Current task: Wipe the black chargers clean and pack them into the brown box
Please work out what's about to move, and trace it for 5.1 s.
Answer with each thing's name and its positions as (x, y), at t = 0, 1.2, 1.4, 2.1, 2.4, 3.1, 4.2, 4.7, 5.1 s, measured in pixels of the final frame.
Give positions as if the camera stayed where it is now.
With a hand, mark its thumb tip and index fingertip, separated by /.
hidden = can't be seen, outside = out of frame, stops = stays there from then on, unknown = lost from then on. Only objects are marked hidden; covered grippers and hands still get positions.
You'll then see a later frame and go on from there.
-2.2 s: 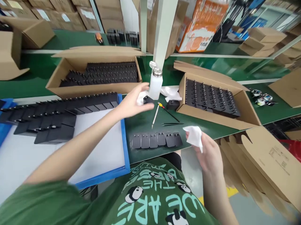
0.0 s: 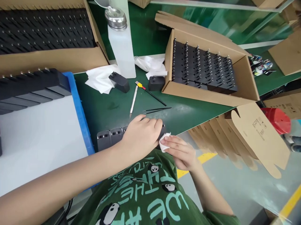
white wiping cloth: (165, 141) (187, 112) (173, 126) (85, 139) (111, 128) (126, 118) (174, 134) (134, 137) (127, 136)
left hand: (156, 136)/(158, 127) (154, 182)/(158, 171) (134, 178)/(139, 173) (147, 157)/(160, 142) (144, 153)/(160, 138) (144, 160)/(159, 138) (109, 162)/(104, 119) (112, 150)/(109, 123) (112, 148)/(109, 123)
right hand: (175, 149)/(164, 148) (194, 118)/(196, 110) (173, 135)/(175, 125) (99, 130)/(77, 146) (130, 122)/(113, 132) (132, 121)/(126, 120) (184, 136)/(182, 128) (138, 149)/(127, 139) (132, 149)/(121, 138)

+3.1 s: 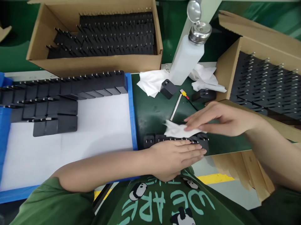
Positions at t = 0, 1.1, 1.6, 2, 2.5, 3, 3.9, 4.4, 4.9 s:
white wiping cloth: (179, 130) (219, 157) (176, 146) (173, 145) (165, 155) (194, 151) (181, 160) (133, 147) (138, 155)
black charger: (149, 141) (149, 141) (149, 141) (149, 141) (149, 141) (150, 149) (150, 141) (145, 186) (140, 184)
black charger: (160, 139) (160, 139) (160, 139) (160, 139) (160, 139) (160, 139) (157, 139) (139, 165) (126, 159)
black charger: (170, 140) (170, 140) (170, 140) (170, 140) (170, 140) (170, 140) (167, 139) (155, 140) (136, 143)
left hand: (181, 172)/(201, 156) (155, 165)/(159, 126) (154, 152)/(158, 129) (154, 151)/(159, 129) (154, 151)/(159, 127) (163, 156)/(163, 126) (171, 147)/(163, 127) (117, 148)/(161, 135) (112, 134)/(142, 143)
right hand: (188, 137)/(177, 132) (234, 165)/(241, 160) (175, 158)/(173, 149) (173, 158)/(169, 147) (171, 164)/(163, 160) (199, 165)/(195, 161) (202, 177)/(204, 184) unknown

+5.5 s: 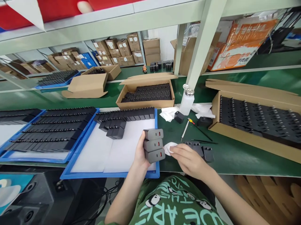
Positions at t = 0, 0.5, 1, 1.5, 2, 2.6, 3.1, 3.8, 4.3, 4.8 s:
white wiping cloth: (170, 148) (180, 145) (188, 143) stops
black charger: (156, 156) (179, 155) (256, 163) (289, 180) (294, 177) (270, 167) (297, 136) (283, 136) stops
black charger: (154, 145) (178, 146) (277, 158) outside outside (265, 148) (243, 141) outside outside outside
black charger: (154, 134) (175, 132) (280, 142) (291, 153) (284, 140) (255, 132) (241, 132) (269, 138) (291, 153) outside
left hand: (146, 129)/(157, 135) (174, 131)/(173, 131) (267, 159)/(250, 132) outside/(298, 144) (290, 141)/(278, 135) (250, 130)/(259, 141) (234, 126)/(240, 133) (270, 134)/(271, 142) (295, 162)/(288, 145) outside/(298, 148)
right hand: (177, 156)/(168, 155) (180, 153)/(177, 130) (253, 168)/(289, 138) (262, 175)/(296, 170) (277, 173)/outside (281, 169)/(276, 161) (295, 140)/(294, 134) outside outside/(300, 143) outside

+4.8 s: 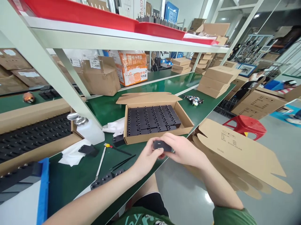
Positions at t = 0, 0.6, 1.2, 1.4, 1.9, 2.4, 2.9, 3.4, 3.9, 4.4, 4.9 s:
black charger: (162, 146) (180, 124) hidden hidden hidden hidden hidden hidden hidden hidden hidden
black charger: (96, 186) (100, 188) (104, 189) (86, 189) outside (98, 194) (118, 180) (114, 192) (132, 160) (145, 157) (148, 150)
black charger: (107, 179) (107, 179) (109, 183) (96, 183) (72, 198) (101, 171) (119, 160) (118, 166) (140, 154) (181, 118) (178, 109)
black charger: (119, 174) (119, 174) (121, 179) (118, 177) (109, 183) (121, 190) (130, 224) (178, 108) (167, 108) (167, 108) hidden
left hand: (162, 146)/(161, 139) (162, 124)/(162, 130) (114, 194)/(113, 174) (97, 193)/(99, 171) (45, 197)/(88, 184) (83, 166)/(105, 167) (105, 159)/(122, 159) (103, 170)/(124, 157) (143, 164)/(140, 144) (147, 174)/(143, 142) (149, 158)/(148, 139)
right hand: (167, 153)/(159, 142) (178, 124)/(180, 123) (117, 193)/(119, 170) (118, 188)/(127, 164) (121, 187)/(118, 164) (133, 206)/(134, 169) outside (177, 113)/(178, 105) (148, 157)/(141, 132) (181, 119)/(177, 112) (177, 112)/(176, 108)

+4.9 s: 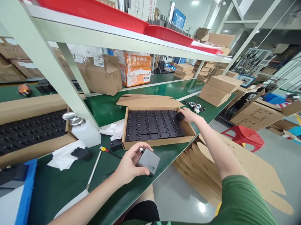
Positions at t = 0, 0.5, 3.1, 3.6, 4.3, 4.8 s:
black charger: (148, 161) (154, 160) hidden hidden (123, 170) outside
left hand: (150, 173)/(149, 148) (157, 162)/(152, 145) unknown
right hand: (179, 118)/(178, 115) (174, 124)/(173, 115) (179, 128)/(177, 121) (174, 118)/(174, 114) (135, 173)/(135, 176) outside

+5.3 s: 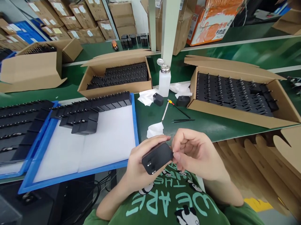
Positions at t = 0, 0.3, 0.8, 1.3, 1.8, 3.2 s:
black charger: (157, 157) (159, 156) (160, 152) (161, 150) (164, 149) (173, 150)
left hand: (170, 160)/(167, 141) (172, 158)/(171, 139) (172, 156)/(171, 137) (172, 153)/(171, 134) (171, 152)/(172, 134) (181, 155)/(182, 138)
right hand: (172, 160)/(179, 154) (174, 160)/(180, 152) (175, 158)/(182, 150) (174, 154)/(181, 146) (174, 149)/(182, 144) (186, 156)/(194, 150)

